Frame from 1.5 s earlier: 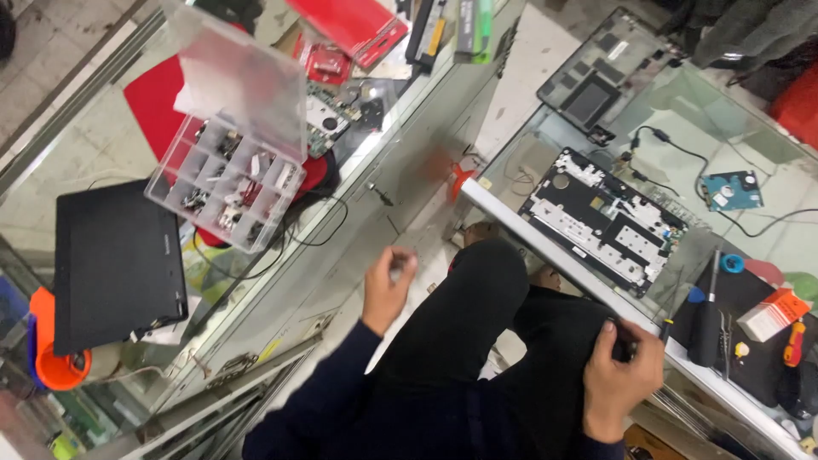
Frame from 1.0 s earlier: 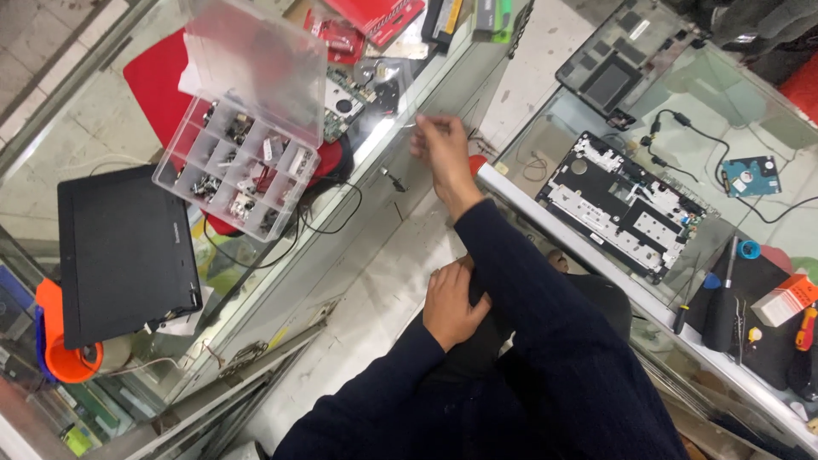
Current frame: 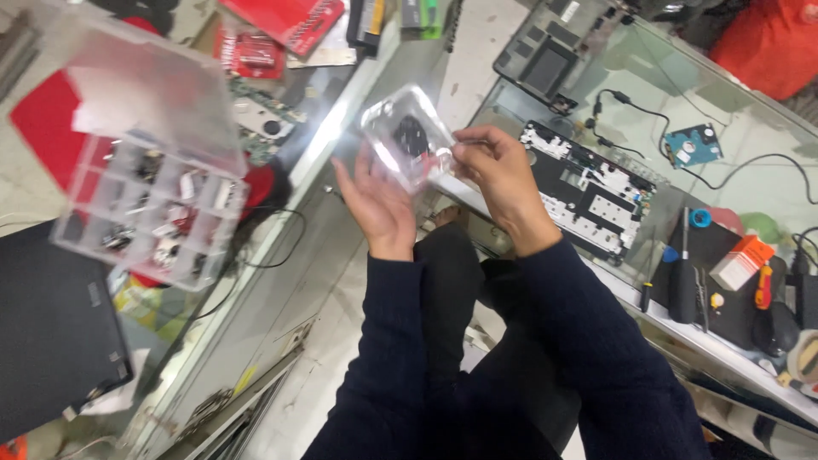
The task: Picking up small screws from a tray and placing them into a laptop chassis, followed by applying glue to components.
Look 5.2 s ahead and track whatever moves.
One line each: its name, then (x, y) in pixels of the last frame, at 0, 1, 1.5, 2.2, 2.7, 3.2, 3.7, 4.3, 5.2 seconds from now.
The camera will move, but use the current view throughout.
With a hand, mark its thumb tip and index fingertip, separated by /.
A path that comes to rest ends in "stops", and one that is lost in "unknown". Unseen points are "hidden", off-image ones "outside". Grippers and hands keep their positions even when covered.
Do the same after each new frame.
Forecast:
clear plastic tray of small black bits: (409, 137) (501, 187) (493, 194) (495, 192) (495, 188) (488, 190) (469, 186) (429, 196) (427, 202)
thin metal pick with red grip: (427, 161) (506, 227) (514, 207) (517, 205) (510, 212) (525, 216) (542, 204) (538, 196) (519, 190)
left hand: (333, 162)/(365, 139) (470, 185)/(496, 164) (456, 195)/(480, 164) (461, 204)/(477, 167) (469, 202)/(478, 170) (453, 198)/(470, 168) (423, 190)/(441, 156) (385, 191)/(401, 158) (381, 193)/(399, 162)
right hand: (456, 148)/(460, 133) (521, 214)/(514, 227) (521, 214)/(518, 210) (527, 204)/(526, 207) (515, 213)/(520, 212) (531, 216)/(536, 214) (551, 205)/(562, 199) (543, 197)/(550, 194) (523, 190)/(528, 189)

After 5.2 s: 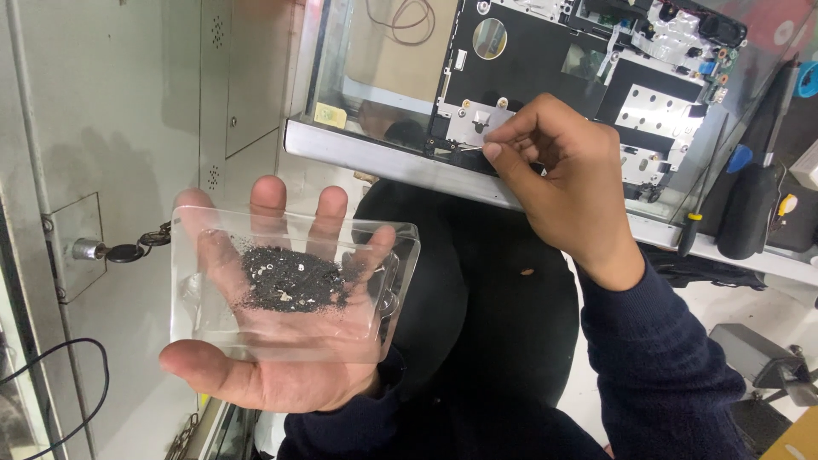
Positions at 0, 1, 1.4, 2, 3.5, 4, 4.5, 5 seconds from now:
clear plastic tray of small black bits: (291, 284) (296, 283) (299, 281) (300, 279) (358, 300) (367, 296) (367, 297) (338, 279)
thin metal pick with red grip: (478, 148) (479, 146) (477, 145) (477, 146) (426, 284) (425, 271) (413, 285) (499, 225)
left hand: (162, 351)/(189, 205) (169, 347)/(202, 207) (172, 344)/(201, 203) (170, 344)/(201, 200) (246, 364)/(305, 190) (260, 368)/(309, 187) (269, 364)/(316, 188) (206, 346)/(255, 192)
right hand: (486, 143)/(496, 146) (486, 136)/(497, 143) (485, 134)/(483, 138) (486, 135)/(485, 140) (447, 282)/(462, 276) (440, 266)/(449, 266) (431, 280)/(443, 270) (513, 223)/(537, 200)

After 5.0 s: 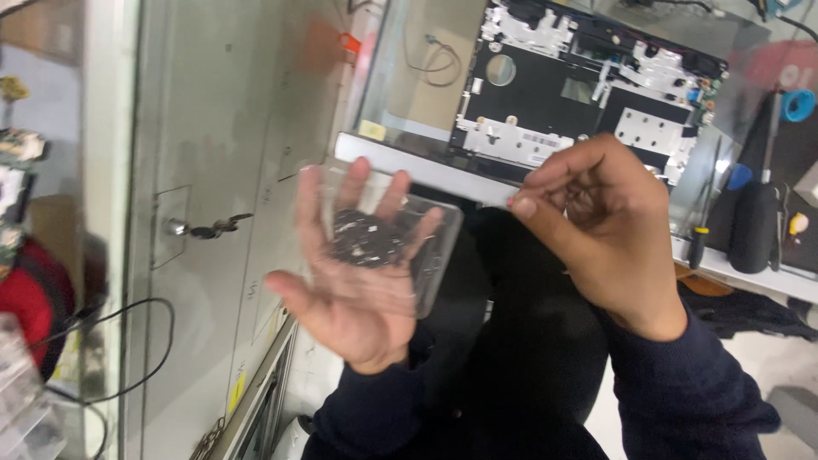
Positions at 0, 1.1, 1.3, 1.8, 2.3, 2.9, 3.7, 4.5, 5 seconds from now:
clear plastic tray of small black bits: (373, 240) (338, 250) (337, 251) (336, 249) (338, 250) (380, 241) (381, 244) (343, 238) (343, 239)
thin metal pick with red grip: (504, 203) (488, 153) (486, 151) (487, 152) (486, 155) (456, 231) (422, 251) (496, 156) (489, 153)
left hand: (273, 277)/(317, 170) (231, 295)/(271, 185) (229, 294)/(269, 184) (230, 292)/(268, 181) (230, 292)/(272, 183) (279, 279)/(330, 170) (313, 279)/(358, 168) (246, 276)/(285, 177) (241, 282)/(284, 178)
right hand: (515, 203)/(533, 181) (498, 146)/(506, 140) (495, 145)/(505, 140) (493, 143)/(504, 139) (496, 146)/(506, 140) (470, 236)/(490, 219) (437, 249)/(444, 237) (505, 151)/(516, 142) (496, 148)/(509, 138)

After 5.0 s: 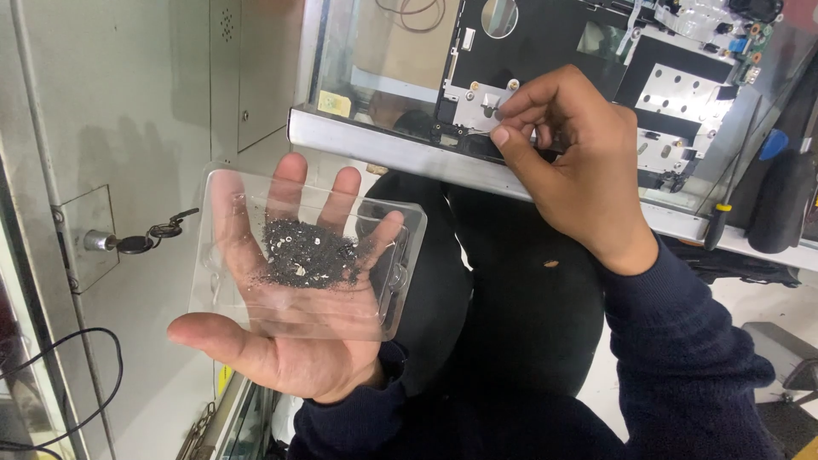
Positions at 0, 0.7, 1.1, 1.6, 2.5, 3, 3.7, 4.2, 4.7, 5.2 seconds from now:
clear plastic tray of small black bits: (308, 256) (310, 256) (311, 256) (315, 257) (358, 287) (361, 276) (364, 273) (368, 280) (339, 262) (311, 255)
thin metal pick with red grip: (486, 133) (482, 133) (483, 133) (487, 133) (420, 261) (428, 258) (435, 249) (420, 266) (484, 219) (492, 142)
left hand: (177, 332)/(225, 182) (180, 332)/(228, 181) (179, 330)/(228, 182) (183, 331)/(233, 181) (267, 347)/(342, 181) (268, 335)/(338, 172) (268, 327)/(342, 169) (273, 337)/(346, 173) (219, 320)/(288, 168) (183, 322)/(243, 174)
right hand: (494, 126)/(511, 114) (493, 128)/(506, 118) (490, 126)/(504, 121) (495, 127)/(508, 121) (437, 257)/(443, 255) (446, 250)/(455, 245) (453, 243)/(461, 234) (436, 265)/(440, 253) (499, 224)/(526, 202) (504, 138)/(519, 126)

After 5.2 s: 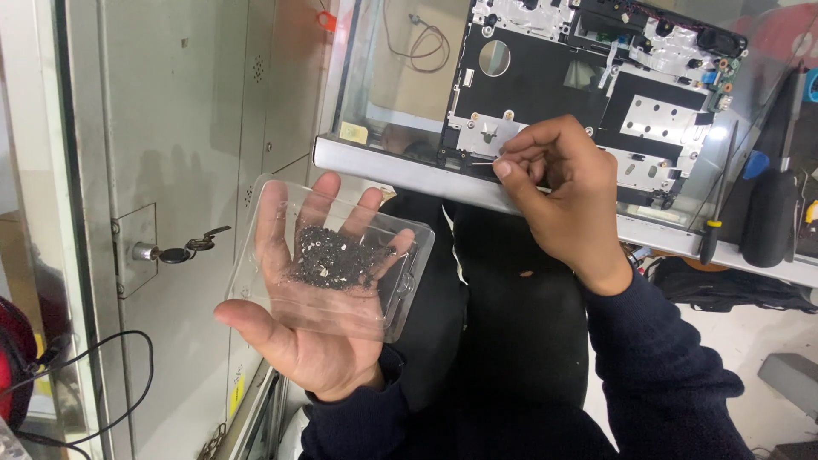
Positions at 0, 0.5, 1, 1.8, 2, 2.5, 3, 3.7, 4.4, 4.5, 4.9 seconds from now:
clear plastic tray of small black bits: (330, 259) (329, 260) (331, 259) (333, 262) (336, 261) (339, 261) (379, 275) (390, 277) (381, 264) (373, 263) (360, 254)
thin metal pick with red grip: (489, 164) (483, 161) (482, 159) (489, 159) (491, 159) (490, 159) (446, 261) (437, 256) (494, 229) (513, 208) (492, 156)
left hand: (222, 311)/(274, 190) (222, 311)/(276, 191) (220, 311)/(275, 190) (224, 314)/(279, 193) (226, 314)/(280, 194) (231, 313)/(282, 191) (287, 308)/(355, 182) (320, 320)/(379, 193) (284, 305)/(344, 186) (272, 305)/(329, 183) (261, 301)/(318, 181)
right hand: (500, 160)/(513, 149) (494, 158)/(502, 148) (492, 155)/(503, 146) (499, 158)/(507, 147) (503, 156)/(512, 145) (506, 158)/(514, 149) (457, 261)/(472, 250) (453, 247)/(458, 253) (510, 229)/(537, 213) (527, 206)/(554, 191) (501, 151)/(515, 136)

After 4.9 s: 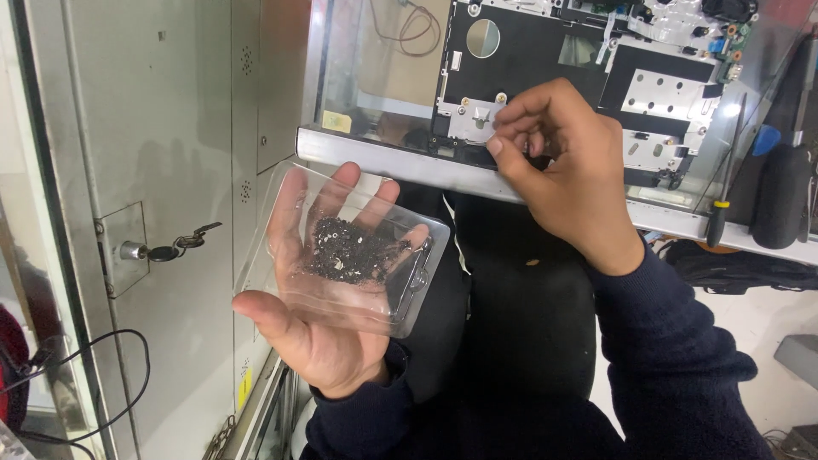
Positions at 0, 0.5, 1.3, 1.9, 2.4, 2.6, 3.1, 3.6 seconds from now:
clear plastic tray of small black bits: (344, 250) (343, 249) (385, 268) (502, 390) (206, 457) outside outside hidden
thin metal pick with red grip: (483, 143) (478, 141) (578, 195) hidden hidden hidden hidden hidden
left hand: (237, 302)/(300, 176) (233, 301)/(298, 178) (271, 314)/(334, 182) (362, 443)/(430, 266) outside/(85, 331) outside (437, 395)/(415, 351) (375, 278)/(355, 245)
right hand: (492, 138)/(505, 120) (489, 135)/(500, 120) (579, 190)/(616, 173) outside/(639, 454) outside/(234, 408) unknown

